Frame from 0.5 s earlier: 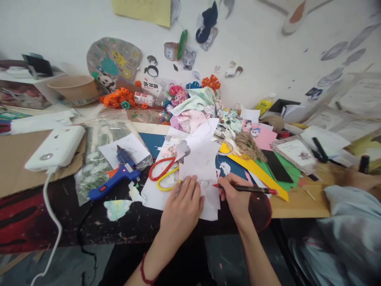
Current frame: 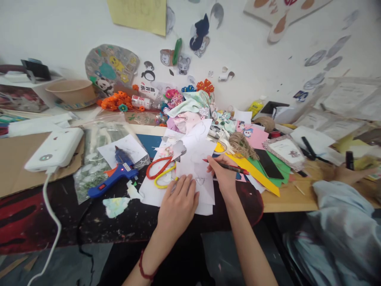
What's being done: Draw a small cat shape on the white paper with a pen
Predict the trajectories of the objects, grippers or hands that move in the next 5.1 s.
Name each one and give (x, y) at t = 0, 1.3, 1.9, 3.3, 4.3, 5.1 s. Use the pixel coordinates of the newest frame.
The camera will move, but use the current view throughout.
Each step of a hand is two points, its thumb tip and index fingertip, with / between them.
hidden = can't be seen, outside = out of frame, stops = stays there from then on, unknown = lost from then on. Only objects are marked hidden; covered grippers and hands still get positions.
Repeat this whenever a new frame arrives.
black and red pen: (226, 166) (222, 169) (221, 169) (220, 172) stops
right hand: (208, 157)/(212, 164) (207, 164)/(211, 173) (204, 164)/(208, 174) (204, 164)/(208, 176) (202, 165)/(206, 177) (200, 166)/(206, 177)

